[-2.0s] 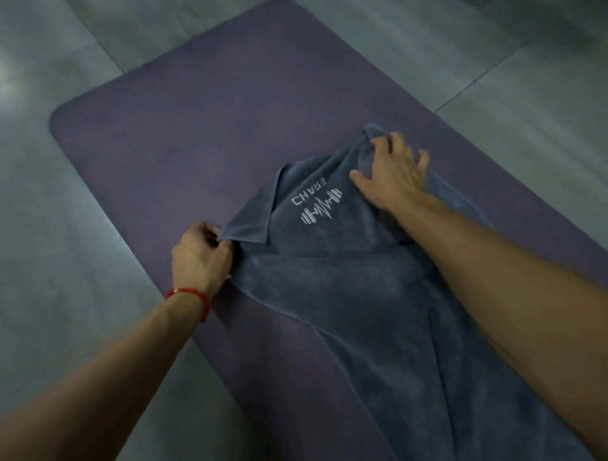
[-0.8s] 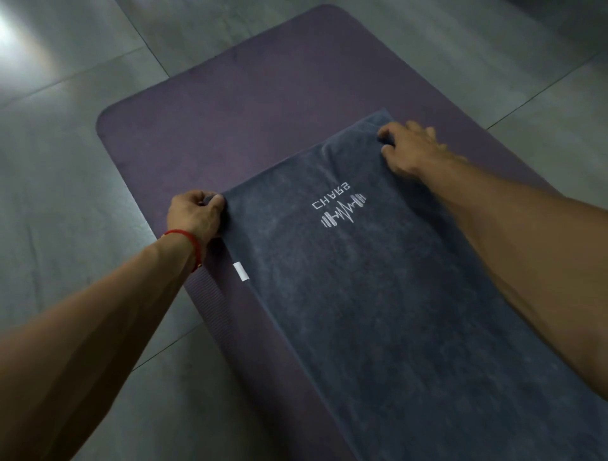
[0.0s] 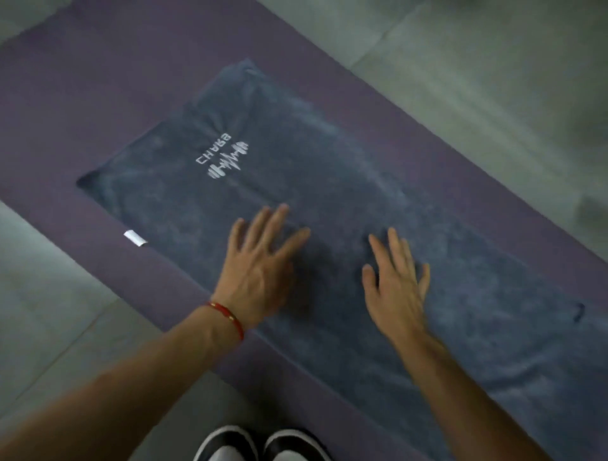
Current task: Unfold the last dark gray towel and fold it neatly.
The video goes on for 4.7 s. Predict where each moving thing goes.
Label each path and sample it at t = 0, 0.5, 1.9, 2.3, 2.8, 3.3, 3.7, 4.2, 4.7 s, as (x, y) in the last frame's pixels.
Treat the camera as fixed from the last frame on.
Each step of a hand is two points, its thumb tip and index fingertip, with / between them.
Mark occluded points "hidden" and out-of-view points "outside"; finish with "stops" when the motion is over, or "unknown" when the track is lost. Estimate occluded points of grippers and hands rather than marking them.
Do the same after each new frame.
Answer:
dark gray towel with logo: (356, 280) (403, 304) (337, 258) (310, 258) (266, 207) (260, 203) (266, 198) (300, 158) hidden
left hand: (287, 269)/(300, 232) (484, 433)/(526, 391) (312, 317)/(325, 307) (247, 285)/(251, 288) (87, 193)/(105, 208) (92, 189)/(89, 177) (84, 190)/(89, 165) (3, 74)/(21, 60) unknown
right hand: (367, 268)/(374, 241) outside (479, 319)/(480, 280) (451, 199)/(447, 190) (279, 58)/(292, 67) (243, 72)/(245, 69) (239, 63)/(244, 57) outside unknown

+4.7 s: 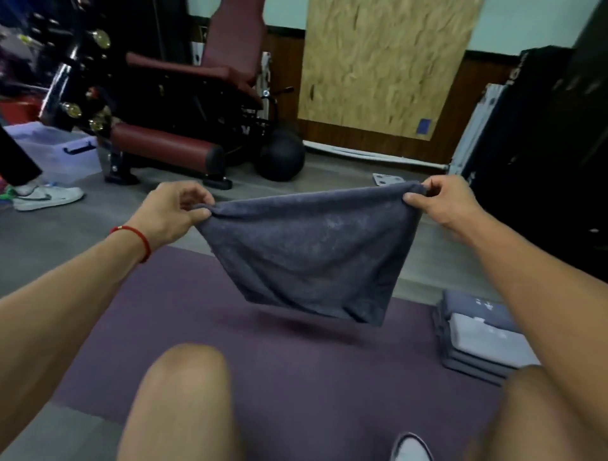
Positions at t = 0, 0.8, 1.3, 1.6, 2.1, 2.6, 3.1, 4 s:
dark gray towel with logo: (313, 252) (381, 326) (368, 323) (333, 350) (305, 338) (312, 331) (325, 329) (377, 322)
left hand: (207, 213)/(210, 210) (302, 253)/(306, 254) (394, 286)/(388, 277) (367, 292)/(375, 288) (279, 272)/(282, 274) (319, 285)/(327, 283) (343, 284)/(332, 269) (291, 256)/(288, 253)
right hand: (403, 197)/(417, 201) (465, 275)/(478, 275) (390, 276)/(399, 257) (372, 392)/(366, 353) (386, 411)/(391, 411) (341, 308)/(345, 279) (357, 282)/(359, 281) (491, 279)/(488, 276)

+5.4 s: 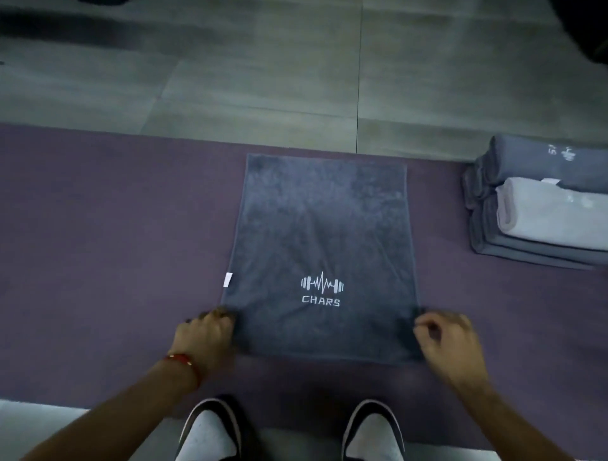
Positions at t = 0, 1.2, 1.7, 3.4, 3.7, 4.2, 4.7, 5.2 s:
dark gray towel with logo: (323, 257) (323, 249) (323, 243) (325, 276) (322, 248) stops
left hand: (229, 343)/(233, 320) (283, 191)/(275, 164) (281, 297)/(278, 263) (206, 265)/(219, 260) (228, 192)/(236, 196) (246, 183)/(243, 190) (286, 223)/(285, 199) (269, 255)/(261, 225)
right hand: (420, 332)/(419, 330) (366, 192)/(377, 168) (358, 294)/(357, 261) (446, 298)/(432, 284) (418, 208)/(410, 201) (401, 202)/(402, 199) (339, 228)/(352, 202) (373, 254)/(385, 225)

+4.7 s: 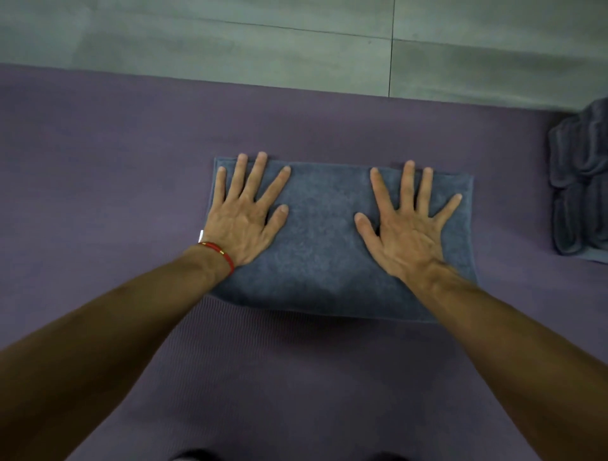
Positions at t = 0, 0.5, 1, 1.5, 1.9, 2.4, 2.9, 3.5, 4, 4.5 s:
dark gray towel with logo: (337, 238) (333, 239) (331, 238) (332, 239) (274, 232) (269, 232) (277, 236) (345, 282) (340, 278) (340, 273)
left hand: (283, 207)/(281, 170) (258, 255)/(245, 210) (352, 259)/(353, 209) (361, 254)/(357, 214) (208, 227)/(233, 240) (208, 258)/(204, 230) (229, 268)/(221, 241) (330, 300)/(325, 252) (318, 352)/(314, 300) (281, 326)/(289, 303)
right hand: (360, 214)/(380, 174) (408, 254)/(430, 212) (447, 234)/(475, 239) (432, 221)/(447, 220) (214, 235)/(231, 225) (292, 202)/(292, 170) (325, 182)/(342, 155) (366, 309)/(378, 256) (365, 349)/(362, 295) (397, 329)/(385, 291)

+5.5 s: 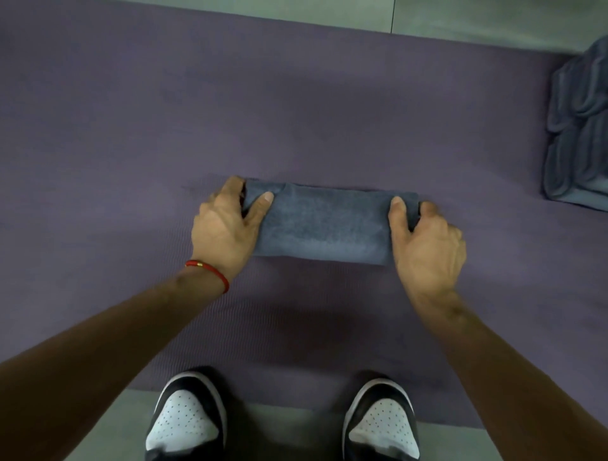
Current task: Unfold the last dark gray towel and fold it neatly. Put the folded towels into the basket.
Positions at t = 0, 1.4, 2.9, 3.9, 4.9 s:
dark gray towel with logo: (328, 223) (325, 244) outside outside outside
left hand: (271, 191)/(249, 198) (290, 246)/(268, 215) outside outside unknown
right hand: (401, 199)/(415, 218) (358, 235)/(387, 237) outside outside unknown

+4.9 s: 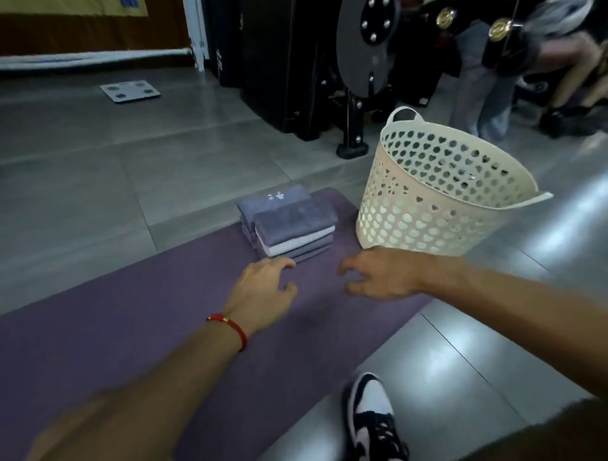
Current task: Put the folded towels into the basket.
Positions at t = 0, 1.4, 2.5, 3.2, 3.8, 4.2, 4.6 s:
dark gray towel with logo: (295, 221) (295, 221) (295, 221) (296, 228) (306, 220) (343, 150) (462, 106)
stack of folded light and dark gray towels: (298, 241) (298, 241) (298, 241) (304, 244) (313, 194) (322, 144) (407, 110)
left hand: (293, 283)/(295, 263) (466, 138)/(417, 159) (297, 176)/(272, 216) (275, 228)/(270, 236) (281, 220)/(279, 227) (326, 119)/(313, 151) (443, 105)/(427, 116)
right hand: (345, 286)/(339, 273) (525, 216)/(493, 225) (341, 189)/(351, 199) (311, 211)/(317, 220) (323, 202)/(325, 208) (361, 150)/(358, 148) (481, 82)/(461, 112)

